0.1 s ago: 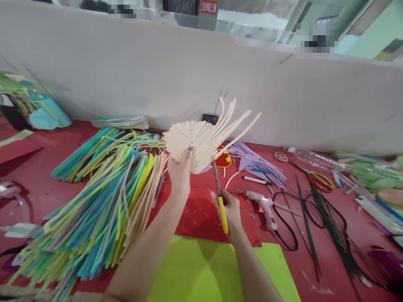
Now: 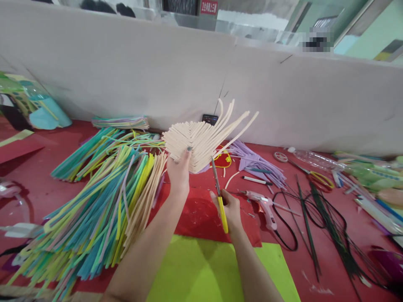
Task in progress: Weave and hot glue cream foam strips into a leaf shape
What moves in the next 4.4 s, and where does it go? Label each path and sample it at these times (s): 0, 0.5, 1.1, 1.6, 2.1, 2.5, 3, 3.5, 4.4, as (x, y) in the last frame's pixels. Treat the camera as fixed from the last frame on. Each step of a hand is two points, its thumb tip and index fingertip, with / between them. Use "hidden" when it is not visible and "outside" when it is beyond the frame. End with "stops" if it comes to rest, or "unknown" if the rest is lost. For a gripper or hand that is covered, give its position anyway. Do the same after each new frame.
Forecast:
left hand: (190, 149)/(181, 144) (189, 149)/(181, 143) (191, 148)/(183, 142) (191, 149)/(183, 143) (190, 150)/(185, 144) (190, 150)/(184, 144) (188, 150)/(182, 144) (189, 150)/(183, 146) (194, 155)/(190, 149)

